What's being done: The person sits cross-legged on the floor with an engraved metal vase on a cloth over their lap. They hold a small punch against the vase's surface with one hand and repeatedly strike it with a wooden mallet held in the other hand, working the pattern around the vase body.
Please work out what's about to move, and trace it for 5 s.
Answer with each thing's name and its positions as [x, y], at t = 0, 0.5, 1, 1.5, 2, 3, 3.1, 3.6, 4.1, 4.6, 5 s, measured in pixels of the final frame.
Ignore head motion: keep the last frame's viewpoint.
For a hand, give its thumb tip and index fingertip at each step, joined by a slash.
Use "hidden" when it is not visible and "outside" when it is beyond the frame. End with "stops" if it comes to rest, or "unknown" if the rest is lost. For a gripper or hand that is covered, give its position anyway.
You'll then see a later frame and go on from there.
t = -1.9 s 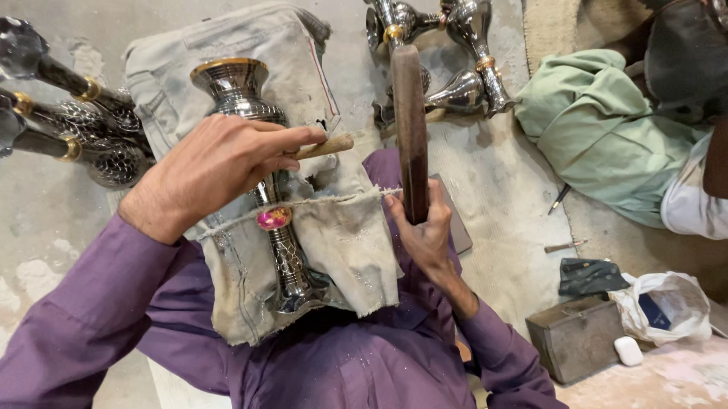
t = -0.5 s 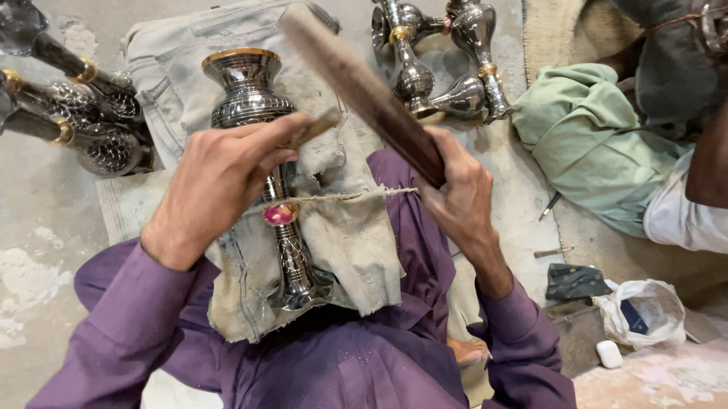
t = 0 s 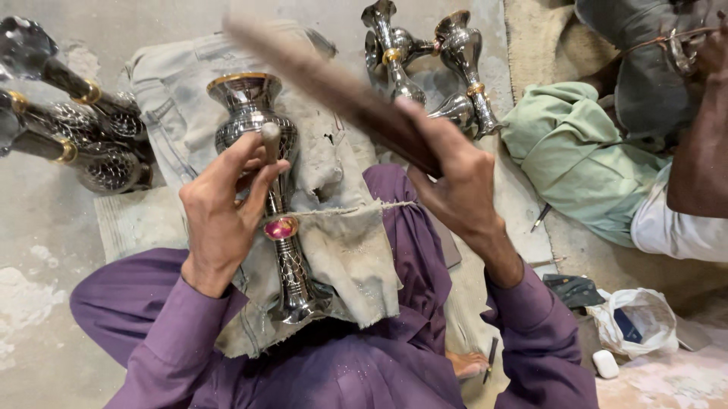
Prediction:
long wooden mallet stick: [338, 97] [325, 121] [379, 85] [408, 108] [439, 139] [426, 154] [423, 159] [392, 144] [384, 132] [407, 133] [386, 131]
small engraving punch: [268, 144] [268, 146] [289, 143] [308, 141] [328, 153] [335, 159] [336, 159] [330, 150] [316, 147] [309, 142] [269, 134]
left hand: [275, 165]/[258, 131] [272, 164]/[259, 131] [287, 161]/[287, 126] [297, 161]/[312, 121] [297, 154]/[339, 135] [304, 158]/[348, 141] [306, 153]/[352, 138] [298, 159]/[335, 131] [293, 163]/[321, 121] [300, 164]/[308, 123] [273, 148]/[277, 115]
right hand: [410, 157]/[407, 96] [402, 150]/[377, 99] [412, 154]/[428, 105] [415, 171]/[433, 112] [401, 201]/[425, 169] [403, 205]/[426, 173] [393, 205]/[401, 183] [399, 200]/[408, 163] [410, 187]/[414, 144] [415, 184]/[414, 140] [428, 194]/[426, 146]

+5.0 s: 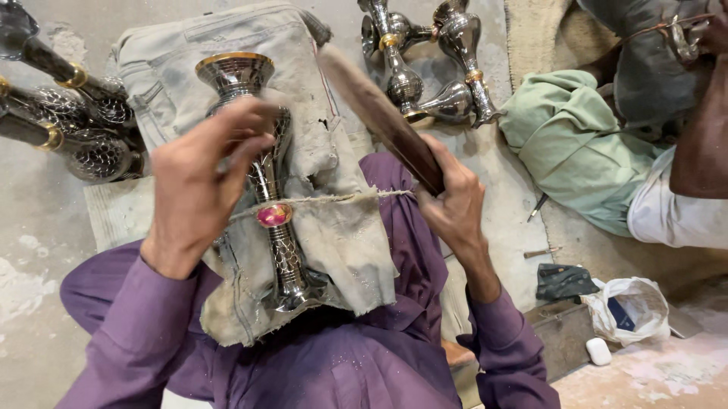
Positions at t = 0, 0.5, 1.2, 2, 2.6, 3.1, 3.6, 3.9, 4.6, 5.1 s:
long wooden mallet stick: [382, 119] [345, 121] [356, 116] [400, 122] [372, 125] [372, 97] [344, 69] [350, 65] [264, 74] [286, 93]
small engraving punch: [262, 119] [267, 129] [277, 131] [301, 122] [314, 137] [305, 127] [288, 114] [277, 113] [234, 129] [239, 125]
left hand: [266, 134]/[270, 100] [272, 147]/[257, 116] [277, 142]/[273, 116] [284, 144]/[301, 106] [289, 146]/[322, 121] [287, 141]/[310, 112] [278, 137]/[282, 98] [275, 136]/[270, 97] [255, 133]/[227, 117] [260, 135]/[230, 112]
right hand: [424, 183]/[423, 134] [403, 171]/[385, 119] [431, 140]/[434, 98] [369, 211]/[383, 191] [377, 191]/[394, 179] [386, 180]/[403, 167] [411, 147]/[424, 123] [411, 139]/[425, 101] [400, 125]/[394, 64] [399, 110]/[367, 64]

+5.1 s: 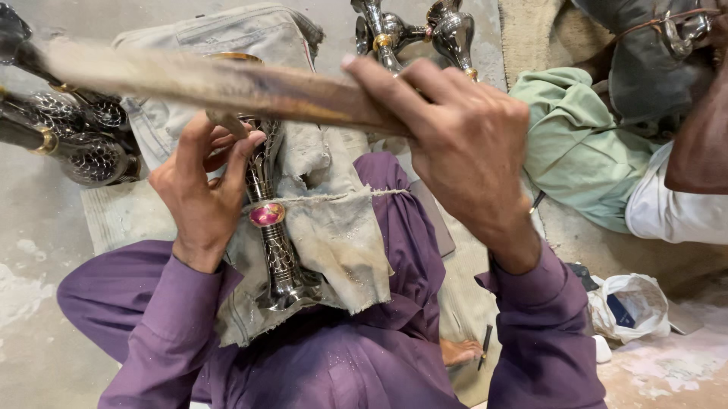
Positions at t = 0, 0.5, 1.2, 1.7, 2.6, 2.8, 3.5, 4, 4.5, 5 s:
long wooden mallet stick: [279, 93] [300, 87] [341, 97] [389, 101] [397, 128] [445, 118] [370, 86] [317, 104] [373, 72] [346, 112]
small engraving punch: [233, 126] [266, 121] [300, 129] [305, 114] [317, 130] [315, 128] [274, 112] [247, 125] [280, 114] [290, 118]
left hand: [255, 136]/[224, 114] [264, 132]/[260, 95] [287, 149]/[302, 110] [294, 138]/[308, 93] [286, 133]/[326, 110] [278, 134]/[322, 111] [274, 128]/[270, 87] [260, 132]/[241, 108] [277, 134]/[271, 94] [281, 138]/[290, 98]
right hand: [392, 108]/[358, 63] [401, 121]/[391, 82] [393, 168]/[400, 138] [390, 184]/[411, 148] [387, 192]/[401, 161] [388, 183]/[403, 155] [418, 150]/[421, 113] [391, 119]/[382, 68] [407, 144]/[421, 88] [402, 152]/[411, 114]

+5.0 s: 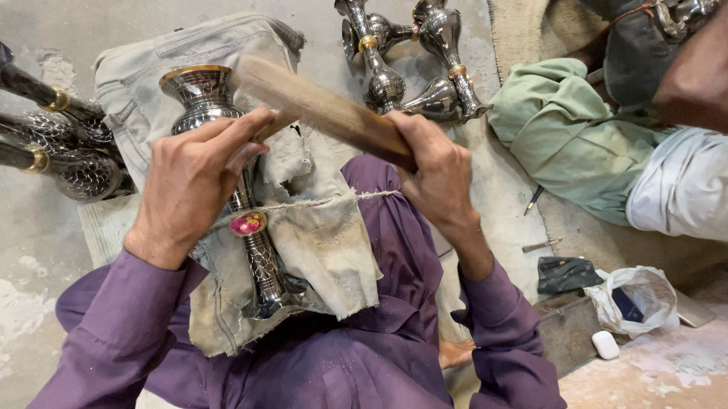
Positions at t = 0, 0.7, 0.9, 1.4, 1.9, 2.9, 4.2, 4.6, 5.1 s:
long wooden mallet stick: [332, 116] [423, 97] [420, 96] [411, 134] [437, 163] [366, 47] [356, 125] [382, 127] [397, 119]
small engraving punch: [273, 126] [287, 129] [290, 131] [299, 138] [238, 105] [252, 107] [291, 133] [292, 124] [303, 140]
left hand: [266, 146]/[272, 106] [273, 150]/[287, 107] [274, 152]/[291, 111] [267, 151]/[297, 123] [242, 126]/[230, 87] [251, 131]/[246, 89] [277, 148]/[297, 113] [278, 142]/[299, 99] [283, 147]/[311, 121]
right hand: [392, 153]/[397, 114] [376, 167]/[392, 142] [382, 173]/[396, 144] [381, 185]/[387, 167] [340, 227]/[347, 203] [386, 127]/[392, 52] [387, 176]/[388, 150] [381, 185]/[393, 157] [372, 184]/[385, 161]

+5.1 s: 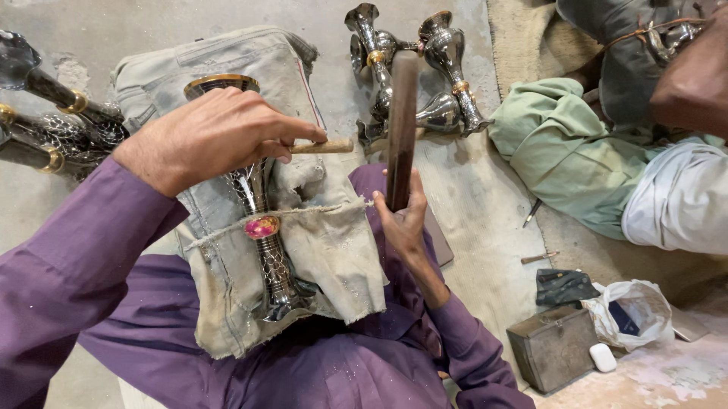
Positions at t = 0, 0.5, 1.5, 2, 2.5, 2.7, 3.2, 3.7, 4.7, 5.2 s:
long wooden mallet stick: [402, 131] [373, 159] [383, 125] [366, 117] [361, 110] [417, 64] [415, 93] [385, 100] [357, 96] [370, 79]
small engraving punch: [313, 148] [316, 157] [304, 131] [296, 126] [275, 127] [274, 126] [237, 104] [297, 118] [295, 120] [266, 106]
left hand: [293, 155]/[320, 130] [286, 156]/[322, 140] [284, 146]/[301, 115] [282, 147]/[293, 108] [273, 144]/[269, 107] [272, 147]/[267, 108] [247, 116]/[231, 76] [283, 140]/[298, 99] [283, 138]/[295, 103] [263, 127]/[254, 91]
right hand: [375, 193]/[388, 171] [370, 190]/[376, 181] [404, 180]/[407, 135] [411, 164]/[406, 125] [413, 151]/[395, 108] [406, 145]/[423, 81] [397, 177]/[409, 146] [370, 201]/[382, 187] [394, 164]/[406, 138] [402, 130]/[414, 88]

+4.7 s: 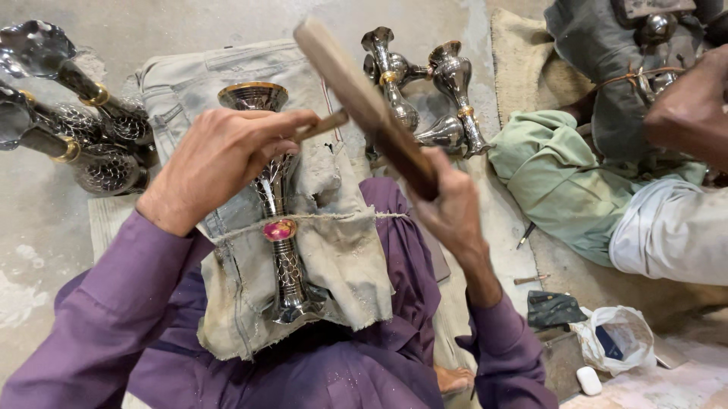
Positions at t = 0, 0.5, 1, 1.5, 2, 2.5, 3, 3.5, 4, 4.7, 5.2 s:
long wooden mallet stick: [370, 111] [386, 97] [393, 58] [300, 58] [297, 85] [324, 79] [339, 94] [340, 89] [382, 76] [370, 102] [378, 119]
small engraving punch: [313, 130] [287, 114] [280, 113] [240, 126] [238, 130] [262, 119] [273, 120] [290, 118] [290, 103] [309, 113] [317, 118]
left hand: [300, 146]/[315, 114] [281, 134]/[278, 99] [278, 137]/[271, 103] [269, 137]/[233, 109] [266, 140]/[229, 116] [273, 140]/[253, 101] [272, 141]/[266, 104] [278, 140]/[288, 102] [287, 128]/[292, 87] [293, 140]/[308, 93] [299, 142]/[319, 103]
right hand: [401, 179]/[414, 155] [412, 147]/[427, 109] [407, 123]/[416, 84] [402, 120]/[386, 53] [388, 79]/[323, 33] [412, 97]/[382, 54] [430, 123]/[412, 65] [419, 140]/[406, 102] [401, 154]/[419, 106] [411, 157]/[418, 124] [409, 175]/[411, 147]

